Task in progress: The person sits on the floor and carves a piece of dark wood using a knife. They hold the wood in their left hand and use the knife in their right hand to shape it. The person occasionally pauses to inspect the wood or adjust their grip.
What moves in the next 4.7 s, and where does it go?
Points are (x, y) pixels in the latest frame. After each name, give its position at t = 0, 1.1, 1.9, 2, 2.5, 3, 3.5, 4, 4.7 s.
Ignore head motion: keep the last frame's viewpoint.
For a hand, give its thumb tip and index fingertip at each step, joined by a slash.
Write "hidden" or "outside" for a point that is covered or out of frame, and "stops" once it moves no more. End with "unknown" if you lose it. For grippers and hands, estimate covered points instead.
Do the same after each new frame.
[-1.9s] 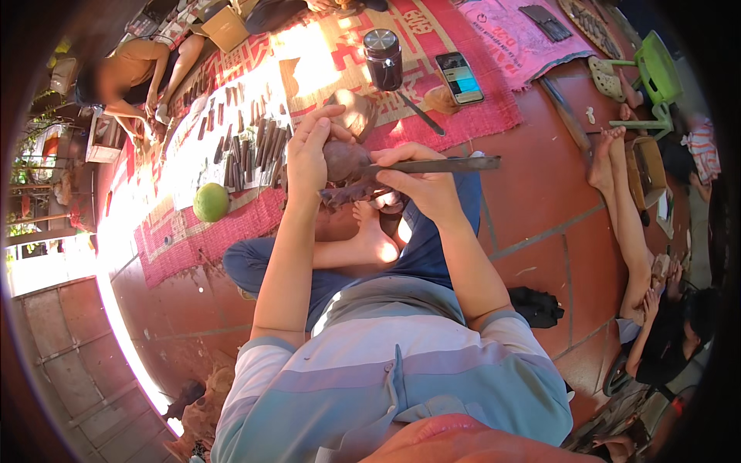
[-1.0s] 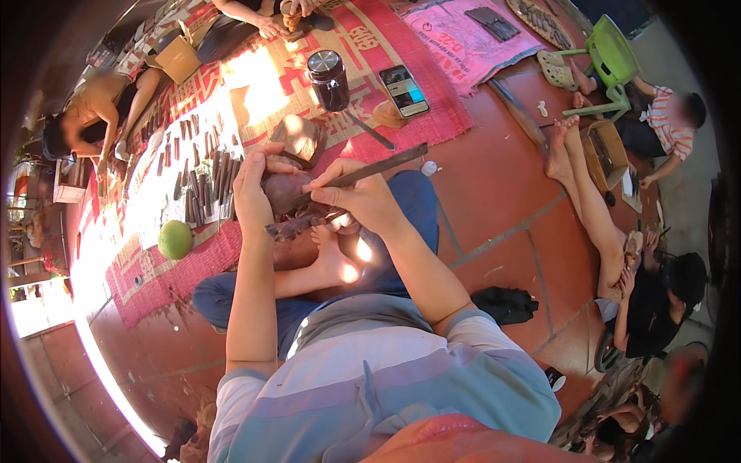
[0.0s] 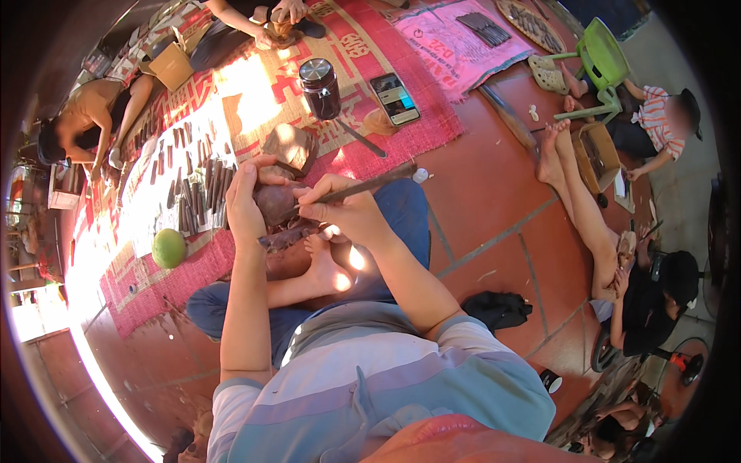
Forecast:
long flat steel carving knife: (359, 188) (355, 173) (355, 171) (358, 171) (357, 170) (351, 168) (348, 167) (357, 161) (353, 169)
left hand: (248, 166)/(268, 159) (235, 164)/(273, 160) (234, 163)/(270, 162) (234, 163)/(269, 163) (236, 165)/(266, 163) (233, 167)/(264, 165) (234, 167)/(264, 165) (234, 166)/(266, 163) (234, 203)/(265, 178)
right hand: (305, 210)/(309, 202) (313, 194)/(313, 187) (316, 190)/(317, 184) (315, 192)/(315, 185) (311, 196)/(314, 191) (305, 193)/(305, 187) (306, 191)/(306, 185) (322, 175)/(320, 168) (312, 190)/(314, 181)

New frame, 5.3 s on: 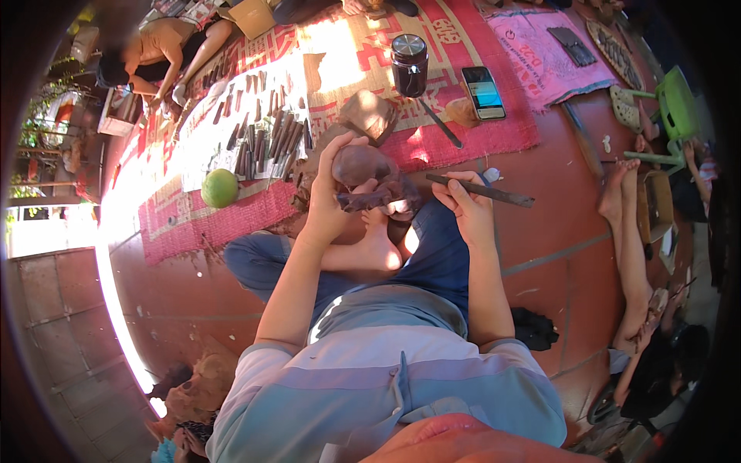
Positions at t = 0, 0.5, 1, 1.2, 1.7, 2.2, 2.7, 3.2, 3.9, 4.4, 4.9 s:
dark wooden figurine: (373, 181) (380, 177) (379, 182) (376, 184) (377, 183) (377, 182) (382, 178) (378, 171) (385, 169) stops
long flat steel carving knife: (480, 190) (438, 131) (434, 117) (424, 141) (436, 114) (420, 112) (430, 110) (480, 124) (445, 150) (455, 133) (465, 126)
left hand: (373, 182)/(351, 136) (383, 213)/(339, 138) (391, 207)/(340, 133) (389, 206)/(341, 135) (388, 204)/(341, 133) (388, 202)/(344, 134) (392, 193)/(354, 129) (380, 193)/(357, 125) (379, 197)/(378, 123) stops
right hand: (453, 181)/(450, 176) (401, 159)/(406, 153) (395, 160)/(401, 154) (394, 171)/(401, 162) (394, 155)/(400, 148) (395, 149)/(403, 142) (399, 149)/(404, 143) (437, 132)/(438, 124) (401, 170)/(409, 165) (411, 154)/(420, 150) (414, 155)/(422, 149)

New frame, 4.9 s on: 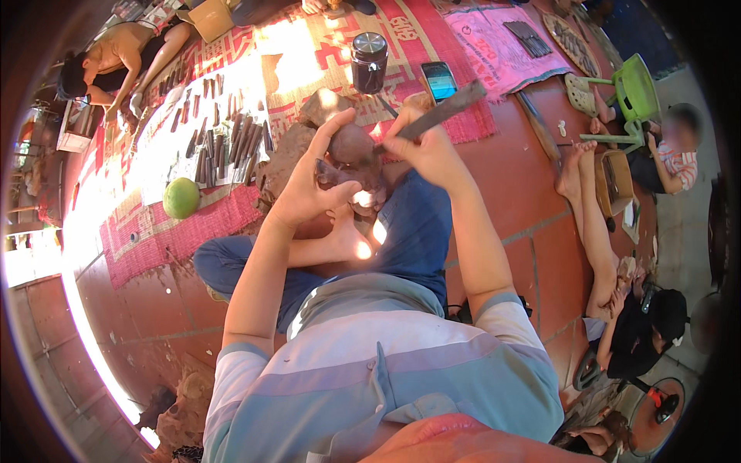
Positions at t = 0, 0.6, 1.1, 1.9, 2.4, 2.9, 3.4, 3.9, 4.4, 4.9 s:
long flat steel carving knife: (431, 118) (427, 115) (427, 112) (419, 105) (419, 101) (414, 104) (467, 159) (451, 193) (456, 205) (458, 224)
left hand: (359, 188)/(349, 115) (361, 187)/(349, 114) (357, 185)/(347, 111) (363, 180)/(329, 120) (362, 179)/(331, 121) (365, 176)/(333, 118) (361, 194)/(333, 144) (341, 256)/(331, 225) (352, 237)/(334, 224) (339, 204)/(323, 204)
right hand: (383, 148)/(390, 142) (383, 142)/(390, 139) (387, 135)/(393, 134) (380, 138)/(386, 134) (383, 129)/(390, 125) (377, 142)/(384, 135) (437, 161)/(437, 157) (424, 192)/(431, 189) (435, 196)/(435, 199) (449, 215)/(440, 217)

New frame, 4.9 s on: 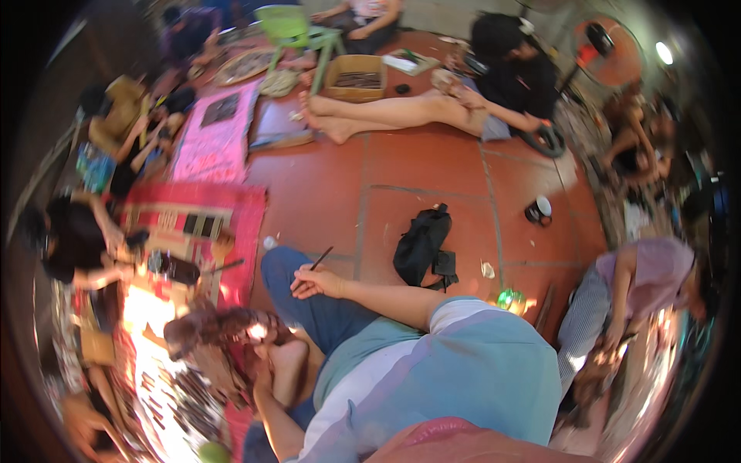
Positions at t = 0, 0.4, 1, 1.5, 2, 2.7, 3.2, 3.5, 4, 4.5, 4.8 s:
long flat steel carving knife: (313, 267) (309, 268) (307, 265) (310, 265) (307, 268) (303, 271) (312, 268) (314, 287) (261, 313) (251, 319) (252, 322)
left hand: (271, 352)/(272, 363) (272, 336)/(271, 348) (277, 329)/(277, 340) (272, 333)/(272, 345) (270, 334)/(271, 347) (263, 350)/(264, 362) (269, 375)/(270, 385) (241, 421)/(247, 432) (170, 352)/(157, 342) (178, 332)/(175, 323) (171, 327)/(172, 319)
right hand: (299, 274)/(300, 281) (296, 268)/(289, 284) (296, 263)/(290, 282) (297, 264)/(291, 282) (296, 265)/(289, 284) (292, 268)/(286, 286) (300, 274)/(304, 281) (299, 292)/(299, 294) (251, 325)/(251, 320) (241, 337)/(243, 333) (243, 338)/(246, 333)

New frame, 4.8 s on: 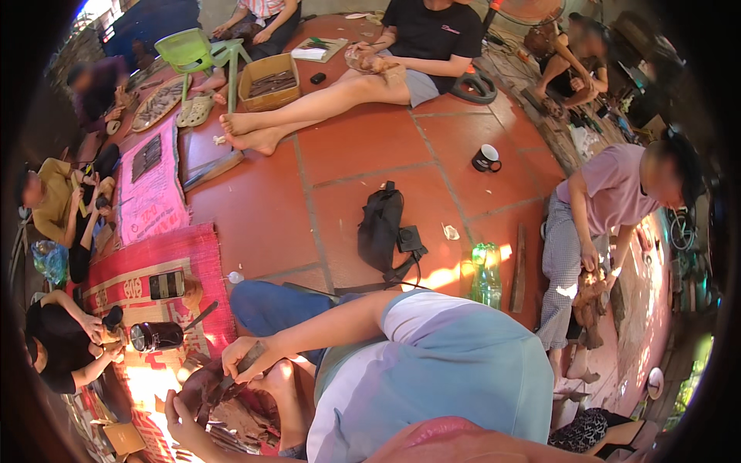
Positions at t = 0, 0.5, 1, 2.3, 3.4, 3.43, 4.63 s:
left hand: (174, 400)/(170, 391) (175, 384)/(182, 397) stops

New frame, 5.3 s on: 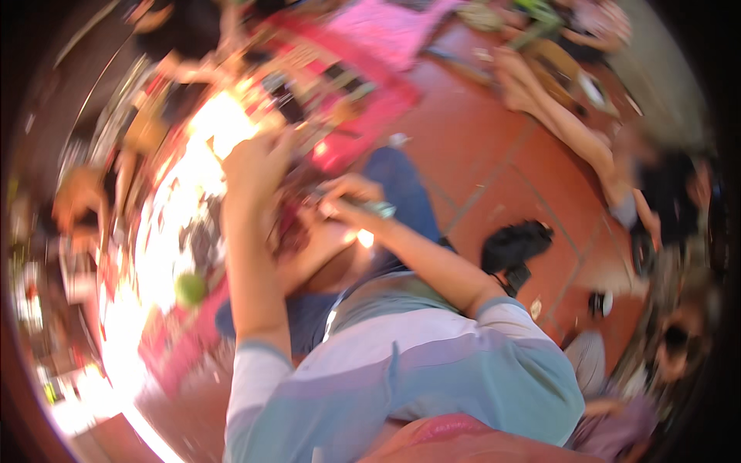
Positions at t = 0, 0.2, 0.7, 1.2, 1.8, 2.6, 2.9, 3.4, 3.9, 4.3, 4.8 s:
dark wooden figurine: (303, 185) (300, 193) (305, 199) (305, 201) (304, 196) (291, 180) stops
long flat steel carving knife: (355, 204) (362, 199) (357, 189) (353, 188) (352, 196) (372, 230) (355, 237) (365, 236) (372, 227) (401, 175) (395, 156)
left hand: (294, 129)/(281, 151) (293, 134)/(281, 154) (298, 129)/(287, 147) (297, 127)/(287, 146) (293, 132)/(282, 155) (367, 260)/(364, 258) (346, 265)/(348, 265) (354, 265)/(359, 266) (362, 261)/(367, 259) (300, 242)/(305, 238) (217, 169)/(211, 139)
right hand: (329, 203)/(330, 200) (338, 201)/(338, 198) (339, 192)/(340, 188) (336, 190)/(340, 188) (334, 198)/(335, 196) (366, 252)/(363, 248) (374, 222)/(370, 221) (375, 229)/(358, 215) (354, 248)/(342, 248) (378, 187)/(377, 185) (362, 157)/(351, 153)

